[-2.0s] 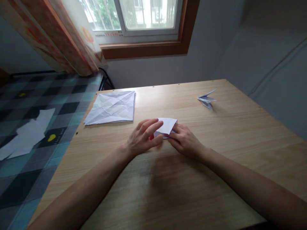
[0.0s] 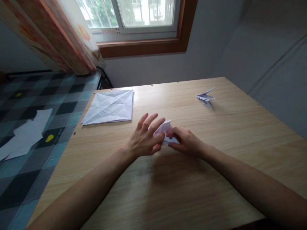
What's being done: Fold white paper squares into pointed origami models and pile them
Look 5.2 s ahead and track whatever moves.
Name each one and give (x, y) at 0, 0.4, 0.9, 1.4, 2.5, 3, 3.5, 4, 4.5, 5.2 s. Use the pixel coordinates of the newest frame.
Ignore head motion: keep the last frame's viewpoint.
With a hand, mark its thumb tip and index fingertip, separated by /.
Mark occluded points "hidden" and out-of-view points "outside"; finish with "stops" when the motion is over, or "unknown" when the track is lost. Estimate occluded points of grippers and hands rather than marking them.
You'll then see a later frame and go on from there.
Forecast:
folded white origami paper: (166, 132) (165, 130) (166, 129) (165, 127) stops
left hand: (163, 142)/(164, 137) (162, 141)/(156, 138) (162, 134)/(159, 134) (160, 131)/(161, 112) (166, 143)/(168, 138) (164, 139)/(162, 138) (162, 138)/(165, 135) (166, 143)/(164, 138) (161, 137)/(163, 138) (164, 141)/(167, 137)
right hand: (169, 144)/(169, 139) (169, 140)/(168, 142) (170, 139)/(170, 139) (168, 139)/(163, 141) (170, 144)/(169, 136) (180, 128)/(175, 127) (175, 135)/(176, 137) (172, 133)/(171, 132) (173, 134)/(168, 129) (174, 129)/(171, 120)

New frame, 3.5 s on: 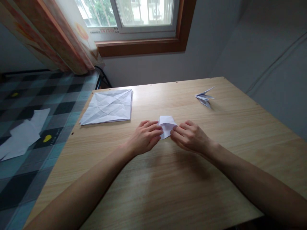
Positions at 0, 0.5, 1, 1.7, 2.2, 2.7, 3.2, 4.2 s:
folded white origami paper: (166, 126) (165, 127) (165, 127) (166, 126) (165, 136) (165, 136) (166, 138) (163, 139)
left hand: (160, 137)/(164, 134) (164, 143)/(162, 138) (160, 136)/(161, 138) (162, 141)/(166, 136) (159, 132)/(161, 127) (157, 130)/(155, 135) (160, 135)/(157, 136) (157, 133)/(158, 132)
right hand: (173, 135)/(174, 136) (170, 133)/(169, 132) (171, 133)/(166, 129) (172, 129)/(169, 120) (171, 129)/(167, 130) (171, 129)/(170, 132) (173, 131)/(166, 133) (163, 158)/(159, 138)

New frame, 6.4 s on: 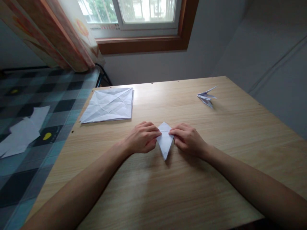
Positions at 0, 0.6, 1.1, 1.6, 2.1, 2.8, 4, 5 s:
left hand: (156, 140)/(162, 137) (156, 137)/(161, 134) (156, 134)/(162, 132) (157, 131)/(162, 123) (161, 137)/(159, 128) (159, 134)/(158, 128) (163, 130)/(161, 129) (158, 133)/(157, 130)
right hand: (175, 137)/(168, 136) (177, 138)/(169, 136) (175, 132)/(170, 133) (175, 128)/(174, 130) (171, 132)/(171, 126) (173, 130)/(172, 124) (184, 136)/(177, 135) (171, 131)/(173, 130)

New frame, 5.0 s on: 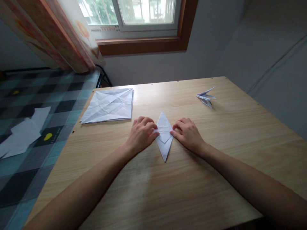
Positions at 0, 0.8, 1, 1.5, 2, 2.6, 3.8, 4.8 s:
left hand: (158, 133)/(157, 130) (155, 130)/(156, 129) (156, 131)/(157, 133) (158, 137)/(157, 138) (157, 132)/(159, 133) (157, 133)/(154, 135) (163, 149)/(152, 138) (163, 149)/(156, 144)
right hand: (171, 131)/(172, 130) (173, 131)/(171, 130) (173, 131)/(171, 134) (174, 138)/(169, 140) (168, 148)/(163, 149) (159, 149)/(158, 131) (166, 150)/(166, 129) (166, 146)/(169, 146)

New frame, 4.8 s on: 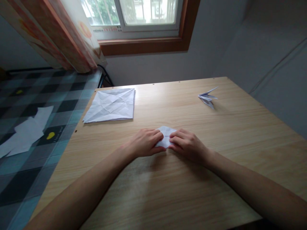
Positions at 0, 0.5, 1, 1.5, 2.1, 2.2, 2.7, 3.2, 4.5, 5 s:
left hand: (166, 149)/(159, 143) (164, 140)/(159, 142) (163, 138)/(161, 139) (164, 141)/(164, 142) (163, 139)/(164, 139) (163, 139)/(163, 138) (163, 140)/(163, 139) (164, 139)/(164, 137) (166, 142)/(164, 138) (165, 143)/(162, 136)
right hand: (169, 145)/(171, 146) (170, 140)/(171, 144) (171, 141)/(166, 141) (174, 143)/(171, 143) (173, 137)/(169, 132) (173, 137)/(167, 127) (173, 137)/(166, 131) (171, 138)/(167, 137) (172, 137)/(175, 140) (174, 133)/(173, 130)

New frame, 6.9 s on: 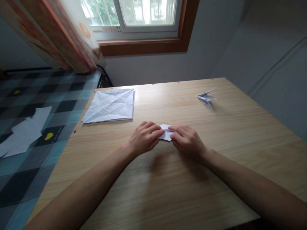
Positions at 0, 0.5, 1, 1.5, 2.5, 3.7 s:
left hand: (160, 137)/(165, 133) (161, 137)/(163, 135) (165, 143)/(160, 140) (164, 137)/(158, 139) (163, 135)/(161, 136) (164, 141)/(169, 139)
right hand: (173, 136)/(170, 140) (171, 137)/(170, 142) (170, 140)/(171, 143) (169, 136)/(171, 139) (169, 134)/(172, 136) (175, 134)/(165, 125)

